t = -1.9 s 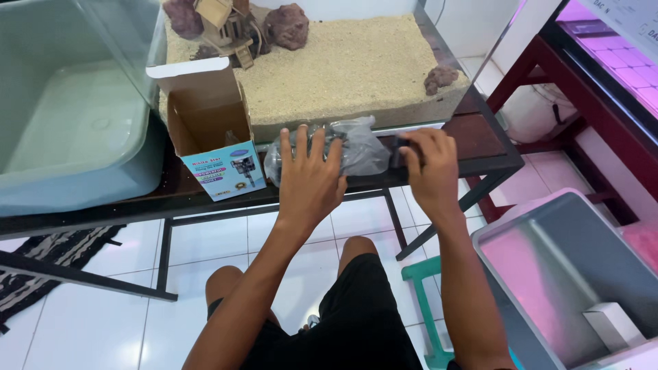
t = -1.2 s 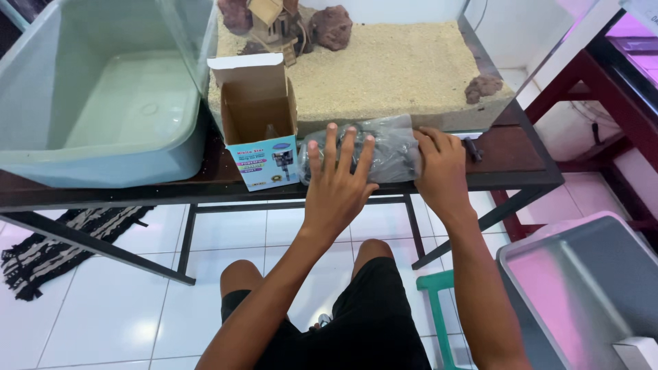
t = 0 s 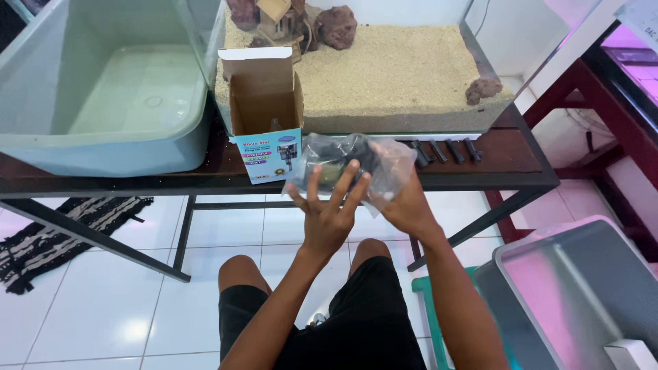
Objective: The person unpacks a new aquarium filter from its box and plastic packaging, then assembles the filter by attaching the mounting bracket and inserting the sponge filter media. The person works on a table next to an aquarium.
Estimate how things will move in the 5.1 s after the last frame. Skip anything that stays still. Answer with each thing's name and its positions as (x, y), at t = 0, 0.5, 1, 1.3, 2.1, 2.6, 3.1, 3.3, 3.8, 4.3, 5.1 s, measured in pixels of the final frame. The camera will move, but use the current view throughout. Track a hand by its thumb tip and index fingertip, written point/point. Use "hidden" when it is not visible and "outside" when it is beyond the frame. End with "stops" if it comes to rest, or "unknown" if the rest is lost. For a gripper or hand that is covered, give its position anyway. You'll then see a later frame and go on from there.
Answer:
clear plastic bag: (355, 168) (352, 188) (350, 213) (340, 223) (237, 269) (249, 262) (281, 239) (269, 234) (310, 229) (277, 229) (341, 257)
black hang-on aquarium filter with white lid and cord: (339, 164) (334, 182) (329, 205) (317, 221) (235, 265) (254, 262) (298, 251) (303, 253) (328, 245) (358, 247) (351, 153)
left hand: (354, 190)/(366, 174) (341, 194)/(303, 170) (342, 213)/(295, 188) (316, 244)/(273, 199) (173, 245)/(167, 252) (179, 230)/(176, 240) (223, 205)/(231, 208) (208, 193)/(215, 194) (275, 190)/(284, 186) (199, 171)/(223, 171) (331, 179)/(324, 161)
right hand: (361, 189)/(374, 147) (352, 209)/(360, 182) (339, 236)/(361, 209) (324, 249)/(341, 205) (263, 282)/(246, 253) (270, 284)/(264, 242) (318, 274)/(311, 237) (327, 277)/(325, 245) (349, 269)/(349, 229) (384, 270)/(383, 242) (373, 171)/(369, 155)

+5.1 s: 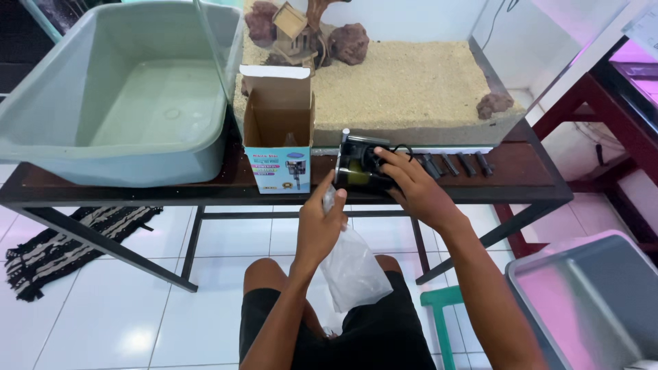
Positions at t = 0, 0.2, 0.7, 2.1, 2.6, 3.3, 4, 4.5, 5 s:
light blue cardboard filter box: (279, 134) (279, 134) (279, 134) (279, 134) (281, 131) (252, 197) (282, 223) (268, 223) (264, 220)
clear plastic bag: (352, 267) (356, 267) (357, 271) (323, 241) (314, 219) (285, 207) hidden hidden hidden
left hand: (342, 190)/(335, 172) (345, 194)/(338, 172) (350, 199)/(334, 175) (286, 210)/(274, 175) (310, 174)/(244, 138) (291, 236)/(254, 219) (302, 253)/(275, 242) (291, 250)/(253, 244) (292, 250)/(252, 236)
right hand: (384, 182)/(379, 167) (383, 186)/(380, 165) (375, 188)/(379, 172) (337, 225)/(330, 229) (318, 215)/(316, 207) (291, 228)/(291, 224) (318, 238)/(319, 249) (295, 242)/(279, 229) (332, 220)/(316, 183)

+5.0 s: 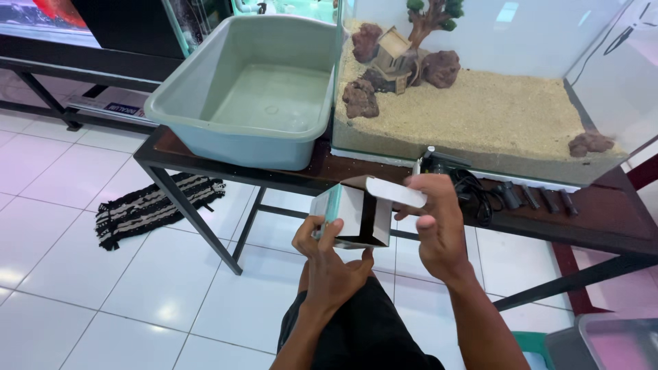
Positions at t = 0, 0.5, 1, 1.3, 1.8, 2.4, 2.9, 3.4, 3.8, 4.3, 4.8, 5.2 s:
light blue cardboard filter box: (356, 212) (349, 214) (360, 216) (399, 220) (499, 251) outside outside outside outside outside stops
left hand: (363, 247)/(339, 225) (365, 248)/(322, 215) (364, 246)/(349, 213) (410, 254)/(373, 207) (493, 282)/(486, 231) (643, 364)/outside outside outside outside outside outside outside
right hand: (429, 220)/(410, 187) (369, 232)/(370, 216) (361, 254)/(363, 231) (401, 245)/(409, 217) (504, 273)/(522, 247) outside outside outside outside outside outside outside

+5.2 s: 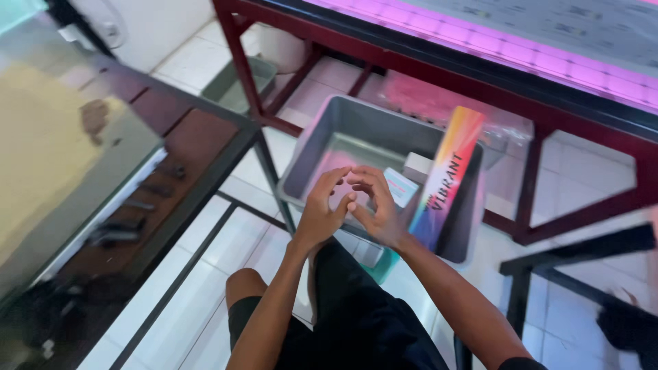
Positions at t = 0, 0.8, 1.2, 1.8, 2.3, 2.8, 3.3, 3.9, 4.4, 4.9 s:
black hang-on aquarium filter with white lid and cord: (36, 313) (36, 313) (36, 313) (16, 327) outside outside outside outside (79, 344) (88, 314)
left hand: (356, 194)/(351, 167) (148, 302)/(115, 295) (43, 356)/outside (38, 354)/outside outside outside outside outside outside/(16, 347) (57, 350)/(32, 310)
right hand: (348, 204)/(350, 178) (178, 271)/(161, 242) (75, 338)/(14, 306) (91, 296)/(32, 315) (54, 349)/outside outside outside outside/(119, 346) (159, 282)/(135, 277) (188, 189)/(173, 179)

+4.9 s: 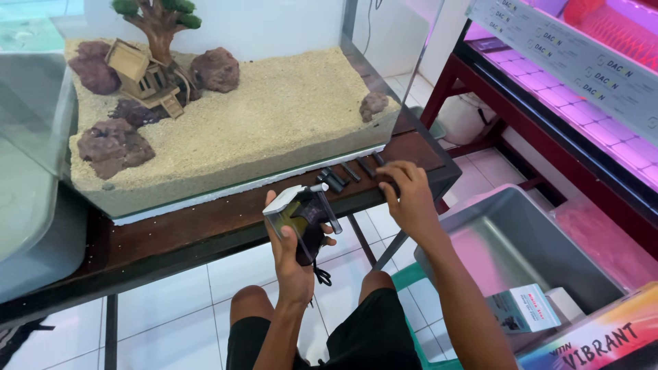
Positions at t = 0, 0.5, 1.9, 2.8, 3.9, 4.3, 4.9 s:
black hang-on aquarium filter with white lid and cord: (300, 219) (303, 216) (307, 216) (236, 256) (133, 340) (141, 335) (153, 337)
black intake tube: (379, 160) hidden (383, 164) (302, 253) (232, 283) (231, 287) (231, 292)
left hand: (285, 227)/(270, 193) (285, 220)/(274, 189) (295, 220)/(282, 190) (230, 259)/(208, 233) (140, 342)/(100, 340) (147, 345)/(110, 336) (155, 348)/(125, 328)
right hand: (382, 183)/(378, 170) (351, 182)/(344, 171) (385, 173)/(384, 159) (310, 272)/(305, 251) (222, 296)/(214, 264) (215, 295)/(210, 276) (211, 295)/(220, 288)

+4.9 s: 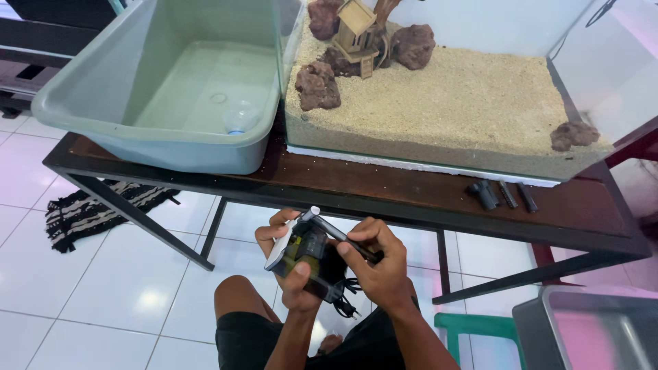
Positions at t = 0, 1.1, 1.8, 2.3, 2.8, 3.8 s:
black hang-on aquarium filter with white lid and cord: (305, 255) (302, 247) (304, 251) (314, 252) (347, 247) (412, 241)
black intake tube: (362, 251) (319, 240) (338, 255) (370, 254) (397, 248) (461, 256)
left hand: (304, 264)/(285, 236) (278, 229)/(314, 216) (277, 242)/(304, 214) (304, 257)/(294, 227) (344, 258)/(319, 226) (414, 249)/(390, 219)
right hand: (342, 244)/(351, 242) (306, 248)/(319, 215) (337, 246)/(326, 225) (354, 249)/(348, 234) (382, 237)/(382, 240) (447, 242)/(440, 246)

